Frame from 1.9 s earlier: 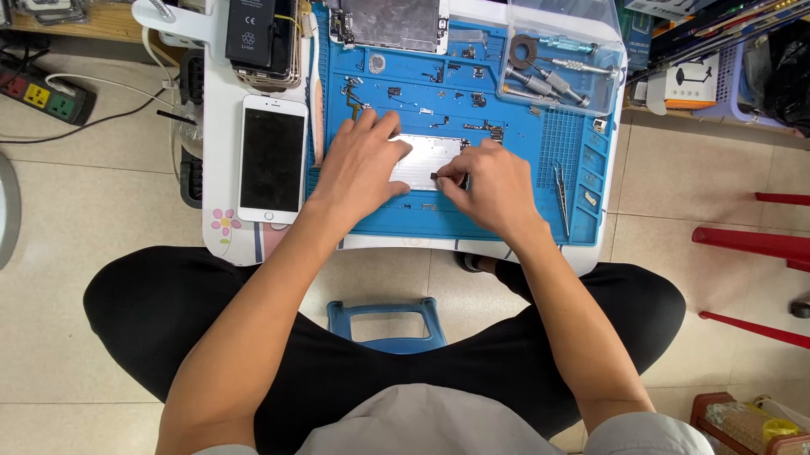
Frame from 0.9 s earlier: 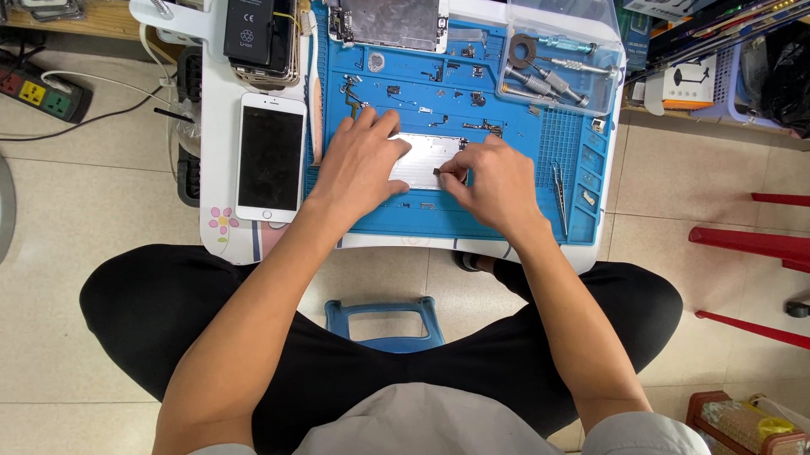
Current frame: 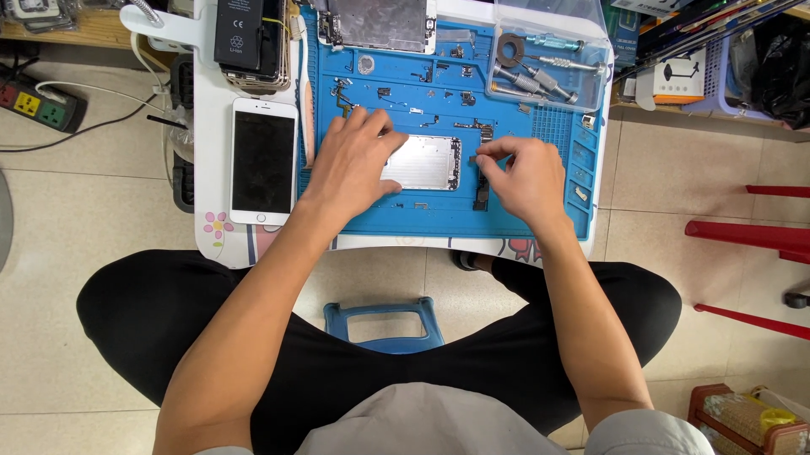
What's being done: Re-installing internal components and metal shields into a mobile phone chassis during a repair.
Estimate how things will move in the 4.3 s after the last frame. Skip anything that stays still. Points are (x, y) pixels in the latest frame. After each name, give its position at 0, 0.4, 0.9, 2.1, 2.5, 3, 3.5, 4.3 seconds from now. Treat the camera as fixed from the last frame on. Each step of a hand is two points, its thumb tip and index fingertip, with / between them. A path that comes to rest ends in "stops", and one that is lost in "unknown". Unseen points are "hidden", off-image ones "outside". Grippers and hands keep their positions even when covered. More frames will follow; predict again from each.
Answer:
small dark metal blade: (473, 158) (464, 158) (448, 167) (447, 168) (443, 171) (478, 141) (465, 176) (447, 176)
right hand: (489, 158)/(479, 149) (479, 161)/(472, 159) (460, 166)/(453, 164) (460, 167)/(455, 165) (454, 172)/(449, 168) (483, 145)/(476, 132) (475, 179)/(466, 162) (458, 184)/(450, 181)

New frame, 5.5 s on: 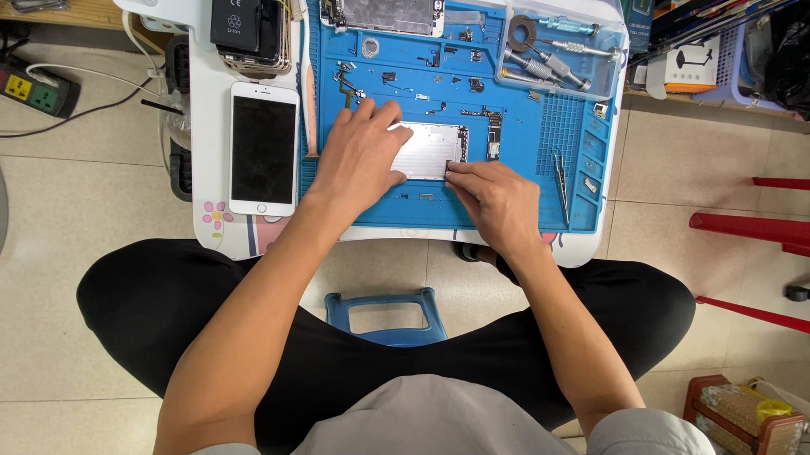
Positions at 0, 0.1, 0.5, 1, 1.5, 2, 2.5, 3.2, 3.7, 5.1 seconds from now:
small dark metal blade: (448, 167) (448, 165) (447, 166) (448, 164) (448, 166) (449, 167) (451, 169) (452, 157) (452, 146) (451, 146)
right hand: (454, 178)/(447, 177) (454, 175)/(446, 174) (455, 175)/(449, 178) (456, 174)/(450, 177) (455, 174)/(449, 177) (458, 176)/(452, 179) (462, 181)/(454, 183) (459, 169)/(451, 170) (463, 148)/(456, 148) (456, 160)/(451, 158)

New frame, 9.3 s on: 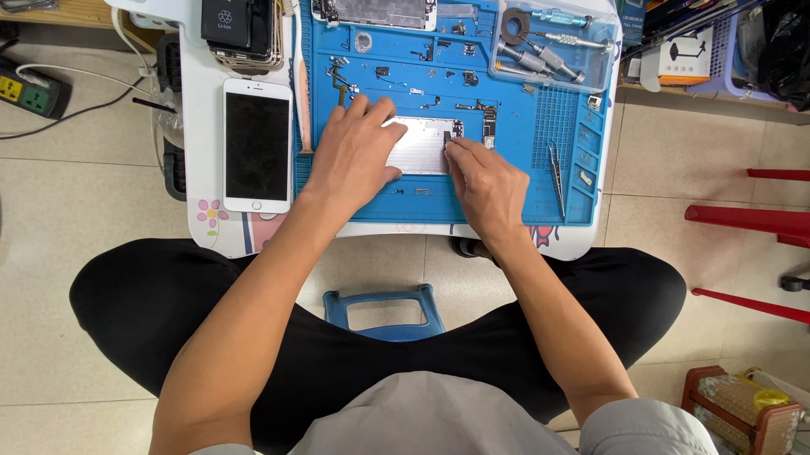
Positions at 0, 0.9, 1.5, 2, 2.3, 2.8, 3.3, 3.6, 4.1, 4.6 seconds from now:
small dark metal blade: (447, 139) (446, 139) (448, 139) (459, 135) (446, 143) (495, 110) (465, 123) (448, 124) (428, 143) (403, 155)
left hand: (395, 172)/(401, 135) (396, 172)/(401, 135) (396, 171)/(401, 133) (400, 171)/(404, 130) (435, 142)/(441, 142) (422, 176)/(415, 182) (425, 176)/(394, 197) (360, 147)/(350, 145) (359, 176)/(371, 125) (368, 174)/(374, 139)
right hand: (450, 151)/(447, 148) (448, 155)/(444, 151) (455, 148)/(452, 144) (472, 135)/(467, 133) (458, 145)/(452, 141) (514, 113)/(506, 111) (476, 123)/(476, 120) (460, 135)/(457, 126) (441, 144)/(431, 134) (415, 153)/(404, 147)

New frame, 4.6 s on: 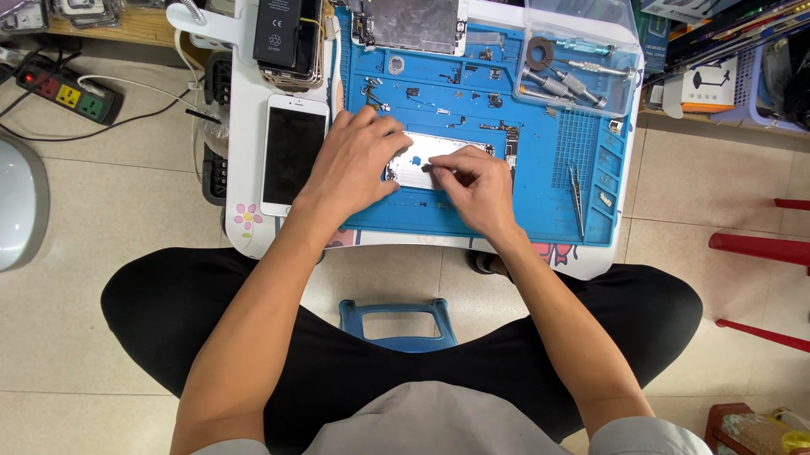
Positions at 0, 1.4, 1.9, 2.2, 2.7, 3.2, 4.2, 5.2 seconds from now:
small dark metal blade: (428, 168) (409, 164) (410, 165) (410, 164) (409, 164) (414, 161) (408, 152) (406, 150)
left hand: (393, 185)/(401, 152) (398, 183)/(394, 165) stops
right hand: (440, 167)/(429, 161) (423, 168)/(416, 166) (423, 170)/(416, 167) (423, 170)/(416, 167) (421, 167)/(416, 165) (427, 153)/(415, 152) (415, 156)/(405, 139) (412, 151)/(402, 140)

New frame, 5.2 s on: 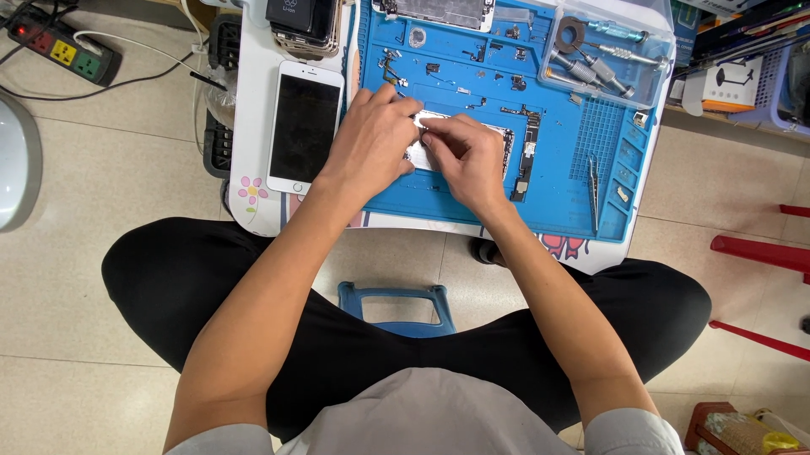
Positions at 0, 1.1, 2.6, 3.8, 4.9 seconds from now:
left hand: (414, 165)/(405, 146) (411, 167)/(410, 132) stops
right hand: (428, 132)/(419, 120) (428, 129)/(418, 117) (428, 138)/(413, 130) (429, 139)/(414, 137) (437, 130)/(440, 126)

